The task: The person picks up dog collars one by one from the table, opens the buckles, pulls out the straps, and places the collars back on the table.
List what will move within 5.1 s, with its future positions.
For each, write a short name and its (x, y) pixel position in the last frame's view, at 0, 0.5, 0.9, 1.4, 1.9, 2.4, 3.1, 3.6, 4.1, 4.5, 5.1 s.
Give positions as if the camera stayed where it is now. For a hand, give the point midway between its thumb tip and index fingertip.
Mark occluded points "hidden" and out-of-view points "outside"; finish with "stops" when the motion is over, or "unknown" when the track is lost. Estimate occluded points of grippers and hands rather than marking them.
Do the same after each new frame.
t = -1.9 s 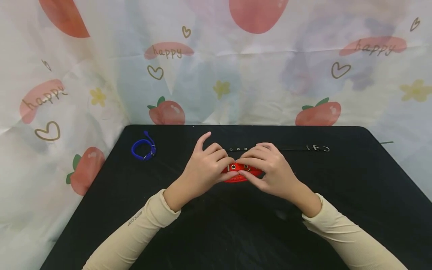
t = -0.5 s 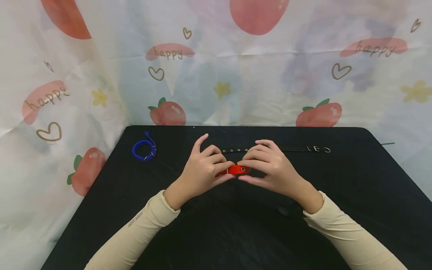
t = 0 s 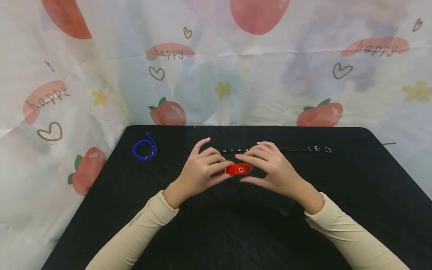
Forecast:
red dog collar: (237, 170) (236, 169) (241, 173) (241, 179) (245, 179) (241, 174) (238, 173) (240, 171) (237, 172) (244, 166) (251, 174)
left hand: (240, 169) (235, 167) (240, 177) (242, 181) (229, 170) (241, 173) (234, 172) (232, 168) (239, 164) (228, 161) (251, 165)
right hand: (247, 171) (250, 174) (244, 170) (249, 166) (257, 168) (247, 170) (259, 167) (262, 167) (248, 166) (276, 163) (254, 168)

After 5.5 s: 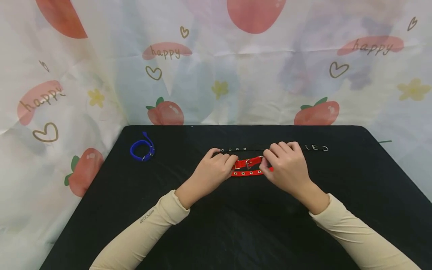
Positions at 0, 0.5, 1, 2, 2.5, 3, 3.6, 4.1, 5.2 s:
red dog collar: (248, 167) (247, 147) (261, 147) (275, 169) (273, 160) (275, 156) stops
left hand: (240, 162) (222, 151) (223, 154) (234, 161) (233, 162) (243, 162) (229, 150) (159, 149) (157, 159)
right hand: (275, 156) (304, 143) (326, 141) (325, 154) (325, 162) (322, 157) (290, 137) (209, 133) (167, 156)

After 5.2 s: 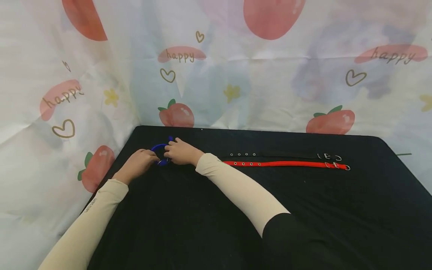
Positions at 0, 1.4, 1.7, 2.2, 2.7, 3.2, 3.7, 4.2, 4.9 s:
blue dog collar: (161, 152) (250, 176) (251, 178) (254, 177) (255, 175) (252, 173) (251, 168) (254, 160) (252, 172)
left hand: (166, 160) (251, 180) (254, 179) (255, 178) (254, 179) (253, 179) (255, 184) (256, 184) (256, 180)
right hand: (177, 158) (264, 179) (260, 180) (261, 179) (266, 175) (259, 175) stops

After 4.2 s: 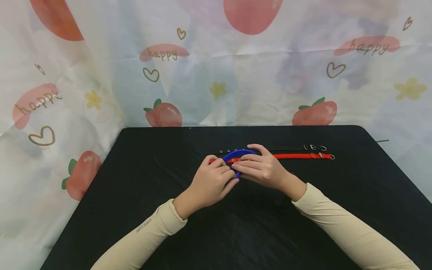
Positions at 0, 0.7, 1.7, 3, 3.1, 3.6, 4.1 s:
blue dog collar: (238, 157) (237, 169) (232, 157) (236, 169) stops
left hand: (243, 180) (243, 176) (240, 172) (235, 171) (234, 171) (236, 171) (240, 171)
right hand: (244, 170) (245, 168) (243, 174) (256, 170) (257, 170) (254, 174) (250, 173)

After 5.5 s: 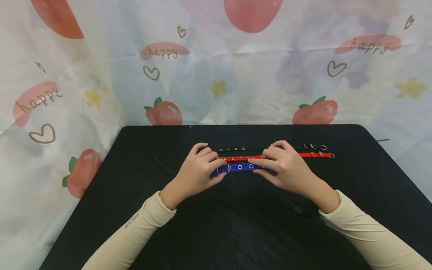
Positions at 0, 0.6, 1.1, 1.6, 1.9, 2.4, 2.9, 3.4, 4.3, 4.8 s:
blue dog collar: (236, 167) (237, 169) (237, 168) (237, 169) (236, 171) (235, 173) (235, 173) (235, 172) (233, 173) (230, 173)
left hand: (233, 169) (236, 169) (237, 168) (238, 168) (240, 170) (243, 171) (242, 171) (240, 171) (235, 169) (222, 168)
right hand: (259, 168) (255, 169) (255, 167) (257, 168) (254, 170) (246, 171) (249, 172) (252, 169) (251, 170) (261, 169)

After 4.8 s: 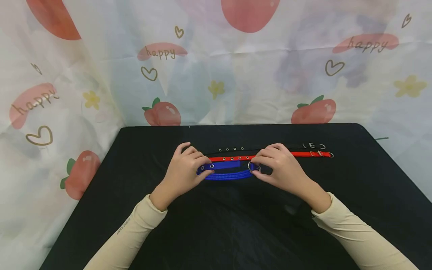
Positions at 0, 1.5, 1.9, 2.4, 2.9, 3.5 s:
blue dog collar: (228, 173) (231, 166) (225, 166) (230, 168) (249, 157) (272, 168)
left hand: (220, 168) (252, 184) (249, 184) (228, 173) (205, 166) (230, 176)
right hand: (259, 169) (256, 166) (252, 171) (273, 158) (311, 145) (332, 159)

